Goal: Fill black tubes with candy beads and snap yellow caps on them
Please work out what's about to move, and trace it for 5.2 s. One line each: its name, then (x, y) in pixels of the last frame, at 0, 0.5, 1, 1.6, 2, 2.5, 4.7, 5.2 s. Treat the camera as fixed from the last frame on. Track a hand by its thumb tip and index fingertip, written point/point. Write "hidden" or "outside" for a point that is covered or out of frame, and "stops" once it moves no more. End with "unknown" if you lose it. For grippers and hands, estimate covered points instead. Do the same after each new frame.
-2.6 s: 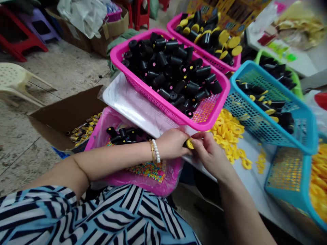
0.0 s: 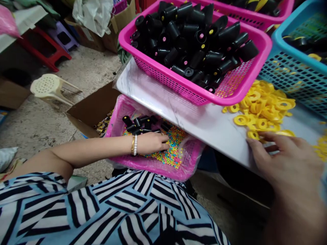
black plastic tube: (167, 143) (177, 150) (202, 122) (200, 124) (199, 124) (200, 123) hidden hidden
yellow plastic cap: (253, 135) (251, 133) (226, 130) (209, 122) (206, 124) (206, 122) hidden hidden
left hand: (163, 149)/(166, 149) (176, 156)/(186, 150) (202, 130)/(206, 119) (204, 133)/(207, 122) (206, 132)/(205, 124) (216, 125)/(205, 129) (164, 156)/(161, 157) (161, 159)/(165, 158)
right hand: (252, 137)/(261, 134) (256, 136)/(254, 134) (234, 129)/(231, 127) (210, 119)/(217, 112) (208, 120)/(214, 114) (206, 118)/(210, 117) (263, 113)/(270, 110) unknown

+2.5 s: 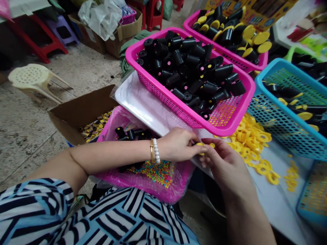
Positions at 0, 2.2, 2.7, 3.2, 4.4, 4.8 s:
black plastic tube: hidden hidden (153, 174) (185, 176) (199, 152) (195, 152)
yellow plastic cap: hidden hidden hidden (237, 172) (215, 169) (203, 153)
left hand: (210, 151)/(199, 152) (154, 172)/(151, 172) (150, 175)/(155, 175) (180, 177)/(192, 175) (199, 159)/(202, 149) (200, 161)/(198, 152)
right hand: (202, 143)/(204, 140) (248, 141)/(254, 139) unknown

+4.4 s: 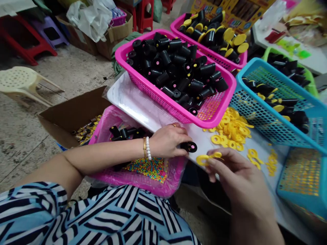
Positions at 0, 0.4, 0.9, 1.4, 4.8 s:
yellow plastic cap: (203, 160) (192, 147) (191, 144) (193, 146) hidden
left hand: (189, 153)/(192, 144) (190, 155)/(189, 147) (199, 153)/(194, 150) (197, 156)/(192, 146) (149, 170)/(156, 163)
right hand: (205, 158)/(209, 155) (193, 142)/(195, 142) (195, 143)/(197, 138) (192, 143)/(198, 146) unknown

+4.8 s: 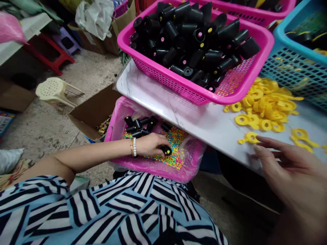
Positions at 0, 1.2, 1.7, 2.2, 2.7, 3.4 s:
black plastic tube: (166, 150) (177, 159) (180, 155) (184, 150) (200, 123) (201, 126)
yellow plastic cap: (251, 138) (244, 141) (246, 143) (249, 145) (209, 125) (208, 122)
left hand: (163, 156)/(170, 150) (176, 158)/(181, 156) (169, 160)/(167, 161) (183, 157)/(191, 150) (203, 131)/(207, 123) (212, 129)/(209, 130)

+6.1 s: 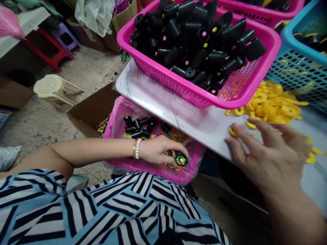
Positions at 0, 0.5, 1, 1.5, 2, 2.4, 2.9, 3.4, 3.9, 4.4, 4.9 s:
black plastic tube: (180, 159) (207, 130) (203, 132) (196, 147) (203, 134) (203, 131) (203, 132) (204, 136) (200, 131) (203, 135) outside
yellow plastic cap: (234, 131) (219, 142) (209, 130) (239, 126) (236, 131) (209, 130) (211, 132) (210, 132) (210, 130) (209, 133) outside
left hand: (178, 163)/(188, 159) (205, 134)/(208, 128) (207, 135)/(210, 128) (194, 139)/(201, 143) (197, 134)/(205, 128) (203, 135)/(201, 131) (202, 135)/(203, 132) (217, 131)/(207, 134) (209, 139)/(205, 131) (208, 140)/(201, 131) (155, 149)/(155, 149)
right hand: (225, 136)/(234, 125) (218, 148)/(214, 137) (209, 126)/(210, 123) (237, 124)/(245, 120) (234, 130)/(236, 122) (209, 128)/(207, 123) (210, 127)/(210, 123) (209, 126)/(211, 129) (227, 126)/(219, 122) (205, 129)/(202, 125) outside

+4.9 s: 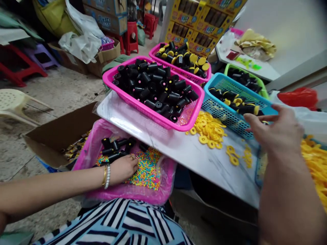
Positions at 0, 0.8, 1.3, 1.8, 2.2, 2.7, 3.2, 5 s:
black plastic tube: hidden hidden (156, 171) (179, 149) (177, 150) (179, 153) (177, 153) hidden
yellow plastic cap: hidden hidden (201, 154) (183, 152) (181, 150) (182, 153) (181, 151) hidden
left hand: (133, 171)/(133, 171) (148, 180)/(147, 181) (156, 179)/(163, 170) (180, 154)/(182, 149) (182, 157)/(179, 156) (184, 147)/(180, 160) (187, 155)/(183, 155) (147, 179)/(145, 179)
right hand: (244, 116)/(270, 106) (196, 141)/(201, 138) (199, 154)/(199, 152) (183, 145)/(183, 145) (181, 143)/(185, 147) (181, 143)/(186, 148) (182, 142)/(186, 148) (199, 142)/(200, 139)

